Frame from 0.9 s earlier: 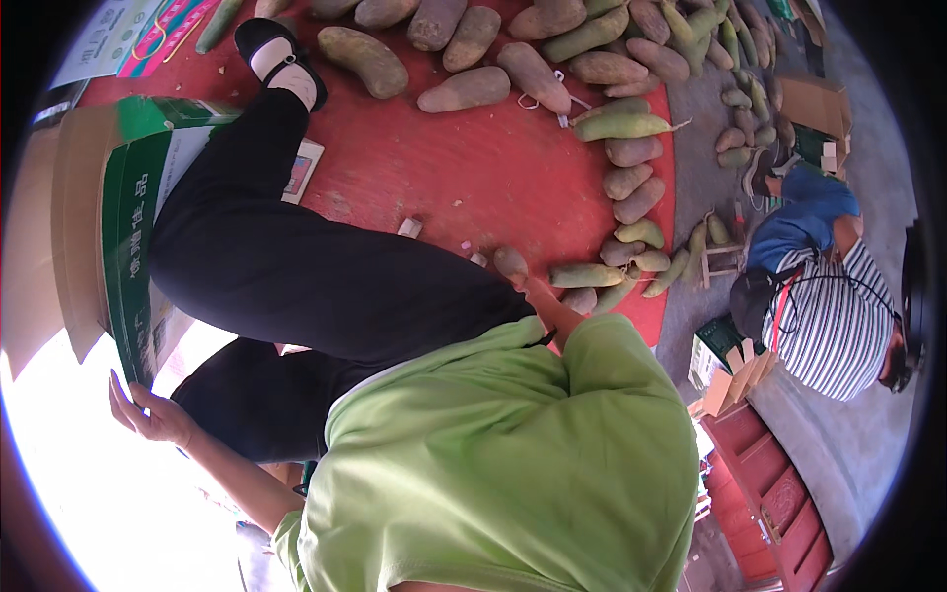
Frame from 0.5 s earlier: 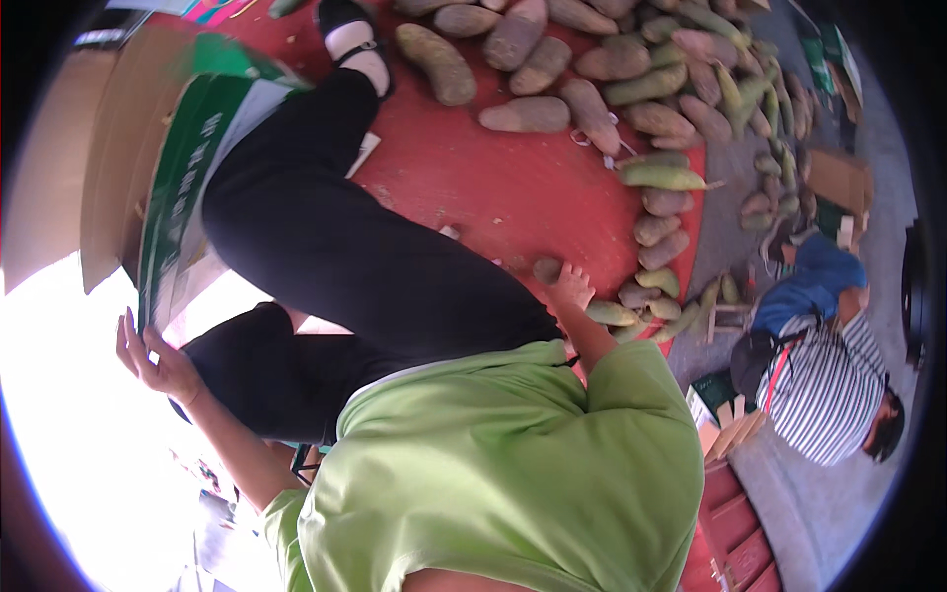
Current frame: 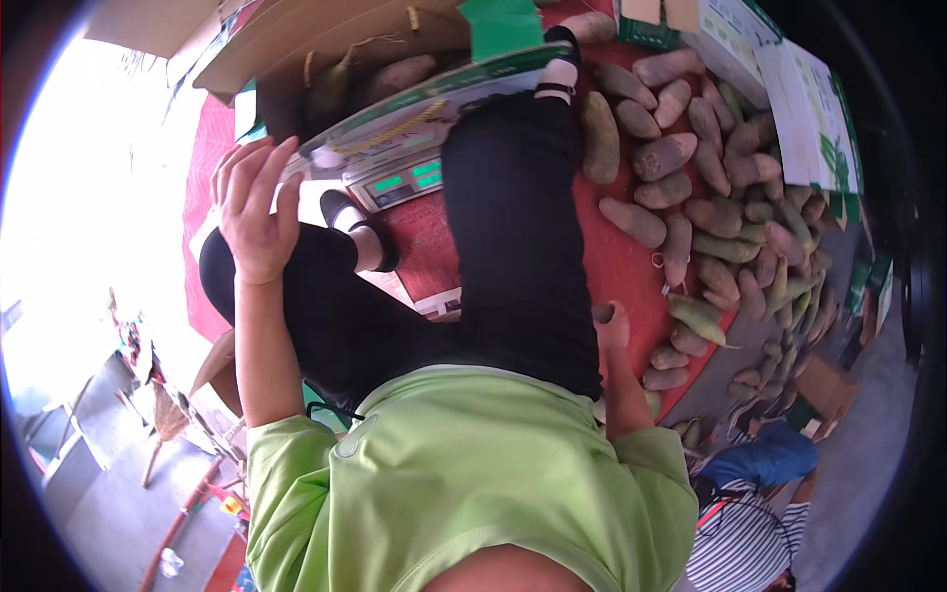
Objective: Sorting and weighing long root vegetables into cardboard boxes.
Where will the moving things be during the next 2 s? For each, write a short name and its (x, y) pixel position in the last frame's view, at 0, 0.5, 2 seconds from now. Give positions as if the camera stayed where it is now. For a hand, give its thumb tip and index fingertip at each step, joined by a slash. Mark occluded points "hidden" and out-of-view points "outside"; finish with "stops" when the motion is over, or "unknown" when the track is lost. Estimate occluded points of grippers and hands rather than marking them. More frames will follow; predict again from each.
short brown root vegetable: (602, 312) (707, 97) hidden
green and white cardboard box: (377, 81) (331, 65) (385, 50)
left hand: (294, 172)/(291, 141) (323, 184)/(309, 160) (224, 146)/(225, 130)
right hand: (590, 324)/(610, 303) (696, 99)/(733, 67) (624, 365)/(628, 364)

